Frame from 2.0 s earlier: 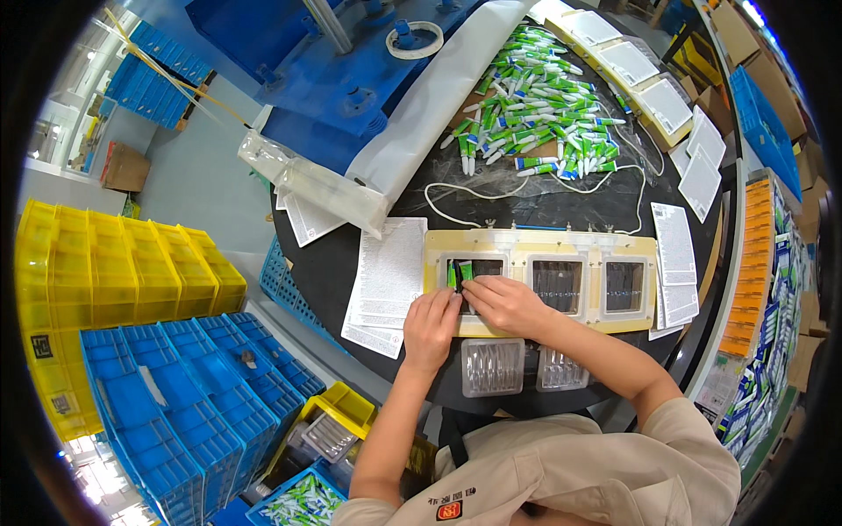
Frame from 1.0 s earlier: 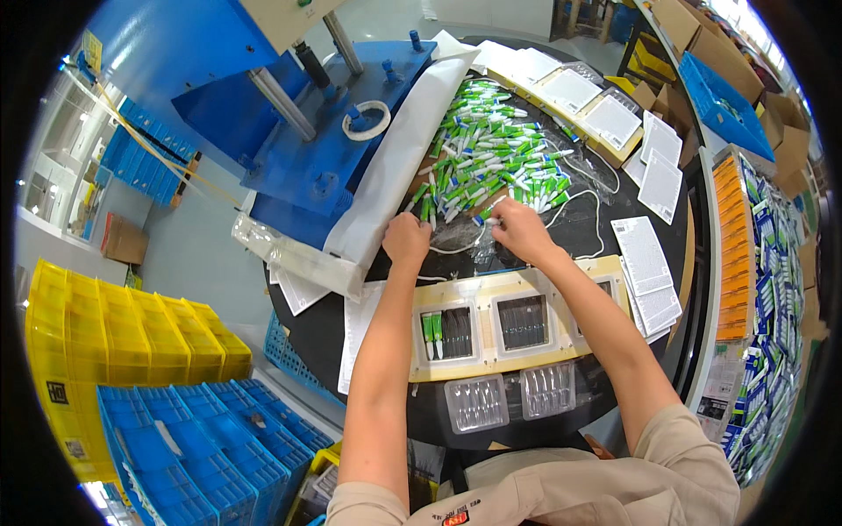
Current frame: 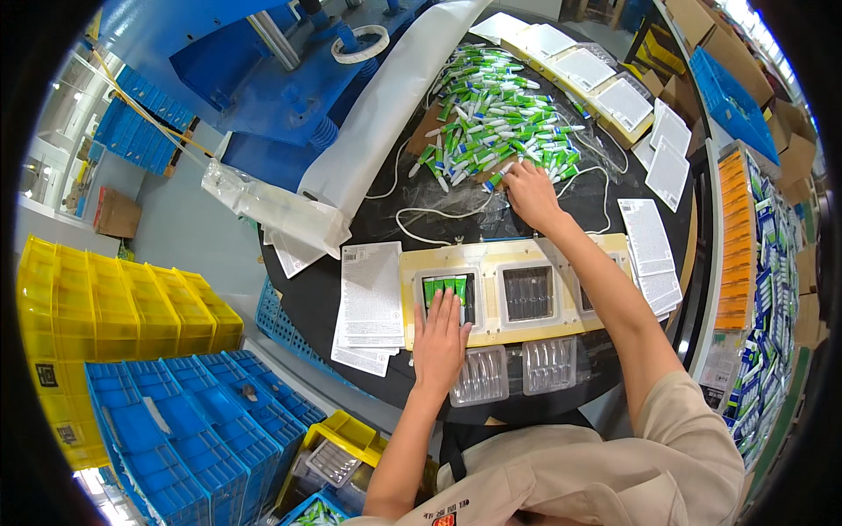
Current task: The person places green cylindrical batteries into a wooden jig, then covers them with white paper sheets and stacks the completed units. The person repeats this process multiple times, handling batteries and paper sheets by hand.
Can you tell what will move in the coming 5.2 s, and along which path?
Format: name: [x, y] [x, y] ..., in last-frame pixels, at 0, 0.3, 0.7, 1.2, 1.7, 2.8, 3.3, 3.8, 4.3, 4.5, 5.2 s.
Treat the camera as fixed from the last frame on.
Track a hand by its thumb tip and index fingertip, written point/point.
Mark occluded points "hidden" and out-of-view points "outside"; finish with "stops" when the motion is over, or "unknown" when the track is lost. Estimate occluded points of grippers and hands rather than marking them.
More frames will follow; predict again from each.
green and white tube: [497, 179] [493, 181] [497, 289] [468, 290] [469, 298] stops
green and white tube: hidden hidden hidden hidden hidden hidden hidden hidden [496, 216] [501, 248] [542, 282]
green and white tube: hidden hidden hidden hidden hidden hidden hidden hidden [552, 197] [549, 195] [559, 286]
left hand: [468, 325]/[455, 299] [479, 337]/[470, 306] [470, 340]/[459, 307] [471, 341]/[460, 308] [442, 228]/[432, 211] [508, 308]/[498, 315] [510, 324]/[507, 298] [486, 181]/[477, 170] [479, 225]/[480, 207] [487, 231]/[495, 236] [517, 319]/[533, 293]
right hand: [514, 189]/[509, 182] [508, 183]/[498, 176] [512, 302]/[505, 290] [482, 321]/[475, 305] [490, 205]/[485, 193] [531, 302]/[532, 288] [519, 313]/[524, 299] [523, 181]/[534, 180] [540, 209]/[553, 204] [536, 200]/[551, 199] [549, 312]/[547, 296]

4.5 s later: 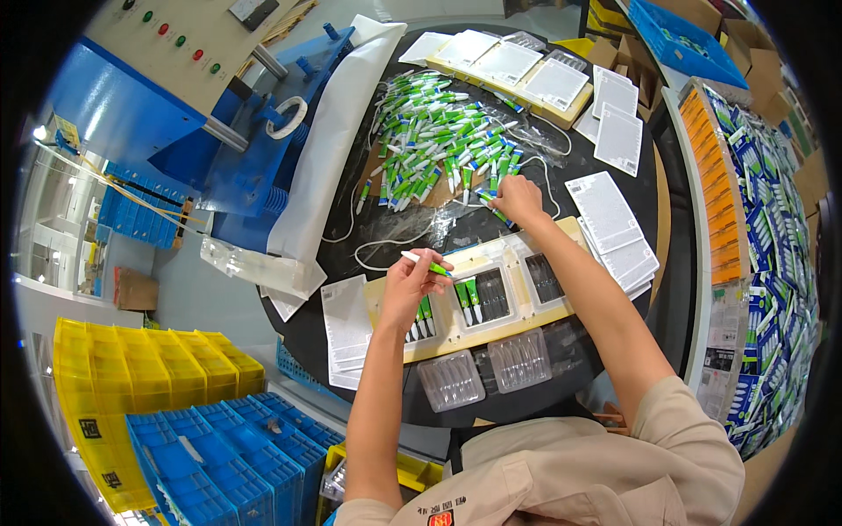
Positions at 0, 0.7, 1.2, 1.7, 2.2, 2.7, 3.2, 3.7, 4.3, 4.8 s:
green and white tube: [428, 264] [478, 286] stops
green and white tube: [492, 199] [496, 287] stops
green and white tube: hidden [500, 213] [500, 213] [500, 213] [518, 194] [499, 281] [509, 286] [495, 281] [497, 288] [497, 288]
green and white tube: hidden [524, 189] [524, 189] [524, 189] [524, 189] [524, 189] [524, 189] [524, 189] [527, 192] [549, 267]
left hand: [427, 250]/[440, 252] [484, 322]/[492, 296] [483, 327]/[487, 306] [478, 325]/[481, 309] [497, 329]/[488, 297] [502, 333]/[498, 297] [501, 330]/[495, 298] [500, 339]/[495, 302] [490, 178]/[481, 179] [524, 293]/[529, 283]
right hand: [488, 206]/[503, 200] [511, 311]/[503, 296] [509, 317]/[502, 303] [507, 258]/[503, 251] [515, 209]/[518, 201] [515, 310]/[506, 295] [515, 297]/[514, 284] [502, 306]/[498, 288] [529, 201]/[529, 192] [560, 299]/[553, 287]

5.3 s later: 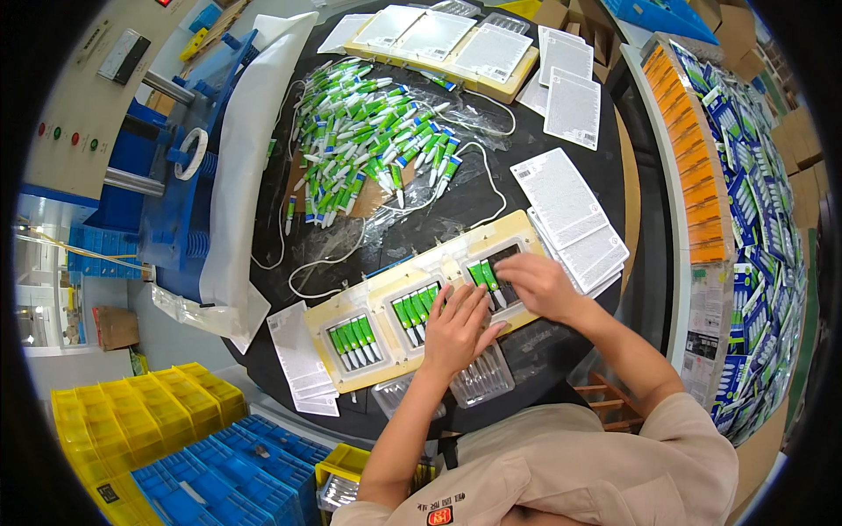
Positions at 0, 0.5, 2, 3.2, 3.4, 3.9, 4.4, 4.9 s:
green and white tube: hidden [386, 179] [499, 275] [499, 267] stops
green and white tube: hidden [435, 172] [510, 269] stops
green and white tube: hidden hidden [434, 161] [517, 260] [518, 262] [522, 271] [522, 271] hidden
white printed backing card: [558, 193] [558, 193] [558, 193] [558, 193] [558, 193] [545, 187] [548, 199] [523, 243]
left hand: [500, 322]/[487, 297] [401, 190]/[393, 193] [518, 323]/[515, 295] [516, 315]/[512, 276] [517, 315]/[513, 276] [331, 357]/[308, 334] [480, 348]/[477, 312] [511, 321]/[506, 279]
right hand: [513, 279]/[502, 273] [450, 187]/[447, 181] [449, 168]/[446, 165] [521, 289]/[522, 274] [534, 282]/[533, 266] [569, 214]/[551, 196] [587, 243]/[572, 215] [564, 279]/[546, 252]

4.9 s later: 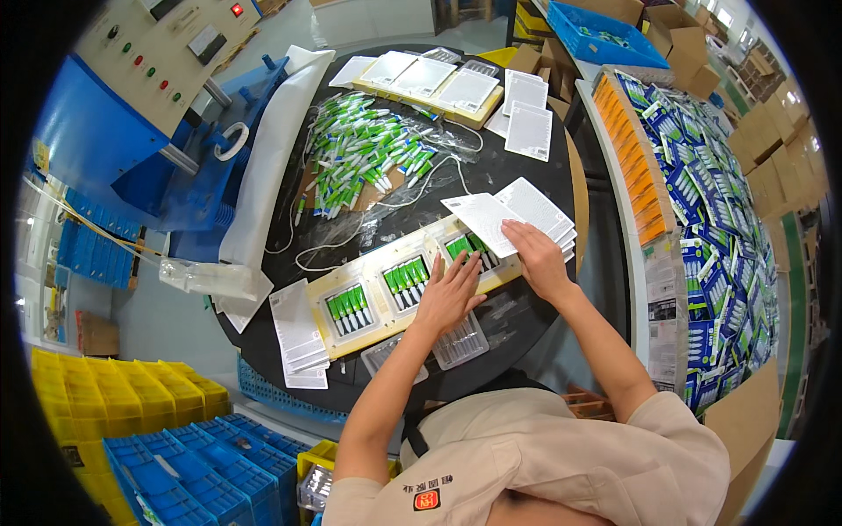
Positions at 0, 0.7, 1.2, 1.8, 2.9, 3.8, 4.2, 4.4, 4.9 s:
white printed backing card: [487, 221] [479, 258] stops
white printed backing card: [537, 210] [537, 210] [523, 216] [515, 210] [411, 289] [404, 292] stops
white printed backing card: [295, 317] [295, 317] [296, 316] [300, 320] [275, 313] [356, 323] [354, 313] stops
left hand: [483, 297]/[476, 262] [305, 382]/[288, 366] [324, 368]/[309, 338] [321, 365]/[315, 344] [284, 344]/[278, 325] [376, 363]/[377, 344] [372, 353]/[373, 335] [375, 357]/[377, 338] [386, 350]/[377, 329]
right hand: [523, 251]/[505, 227] [497, 295]/[482, 276] [550, 242]/[529, 222] [542, 242]/[531, 221] [437, 325]/[415, 292] [497, 277]/[485, 253] [498, 274]/[489, 250] [497, 258]/[494, 230] [446, 277]/[448, 240]

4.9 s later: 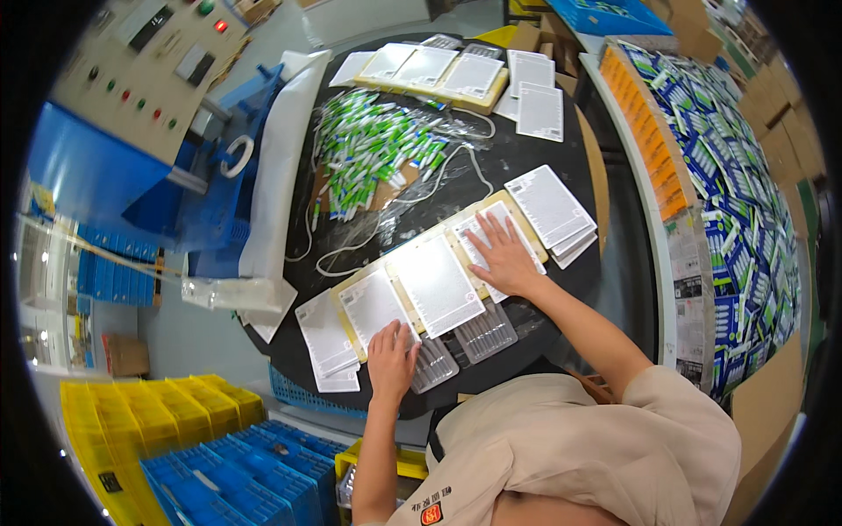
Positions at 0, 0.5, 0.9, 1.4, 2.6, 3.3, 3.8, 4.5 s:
round black turntable: [403, 210] [403, 210] [400, 202] [410, 208] [411, 232] [416, 215] stops
sealed blister pack of tubes: hidden hidden hidden hidden [460, 262] [672, 145] hidden hidden
stack of white backing cards: hidden hidden hidden hidden [377, 381] [368, 375] [367, 367] [348, 357]
left hand: [416, 347]/[405, 327] [339, 370]/[347, 360] [358, 435]/[367, 424] [395, 424]/[412, 409] [351, 408]/[367, 402] [369, 404]/[370, 400] [361, 380]/[352, 378] [410, 388]/[347, 392]
right hand: [470, 268]/[469, 231] [598, 175]/[598, 180] [599, 228]/[591, 233] [589, 210]/[573, 193] [489, 300]/[468, 282] [712, 189]/[707, 185] [655, 208]/[656, 204] [372, 369]/[348, 350]

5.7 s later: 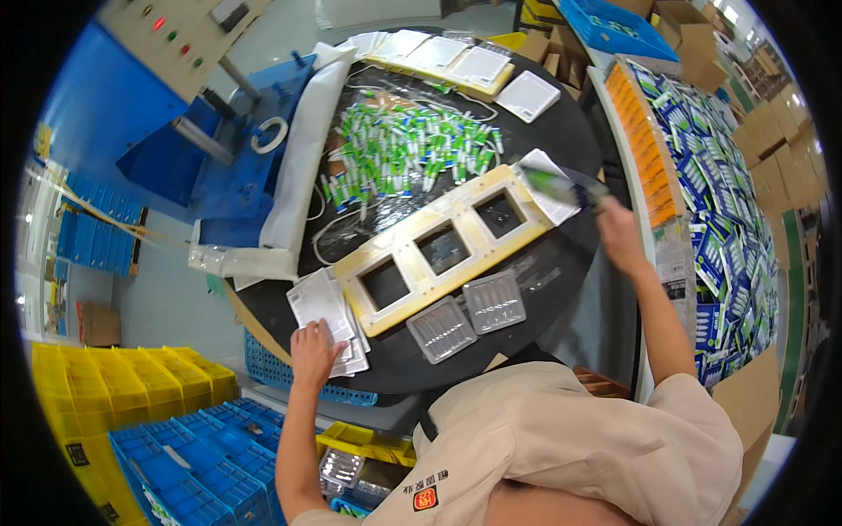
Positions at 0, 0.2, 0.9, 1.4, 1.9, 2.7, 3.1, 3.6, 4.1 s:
sealed blister pack of tubes: [563, 184] [720, 184] hidden hidden hidden hidden hidden hidden hidden
clear plastic blister tray: [441, 330] [441, 330] [434, 324] [435, 323] [432, 335] [376, 288] stops
clear plastic blister tray: [493, 301] [493, 301] [476, 296] [482, 299] [489, 303] [491, 303] [492, 302] [499, 300] [493, 216]
left hand: [341, 345]/[322, 323] [385, 346]/[367, 322] [436, 356]/[429, 347] [436, 352]/[431, 353] [426, 362]/[425, 361] [486, 353]/[483, 340] [488, 366]/[493, 343] [495, 362]/[493, 341] [434, 295]/[430, 282]
right hand: [606, 217]/[603, 213] [725, 223]/[720, 220] [481, 337]/[477, 324] [485, 324]/[484, 319] [505, 318]/[504, 314] [497, 334]/[497, 320] [496, 332]/[494, 328] [507, 307]/[508, 298] [506, 245]/[504, 239]

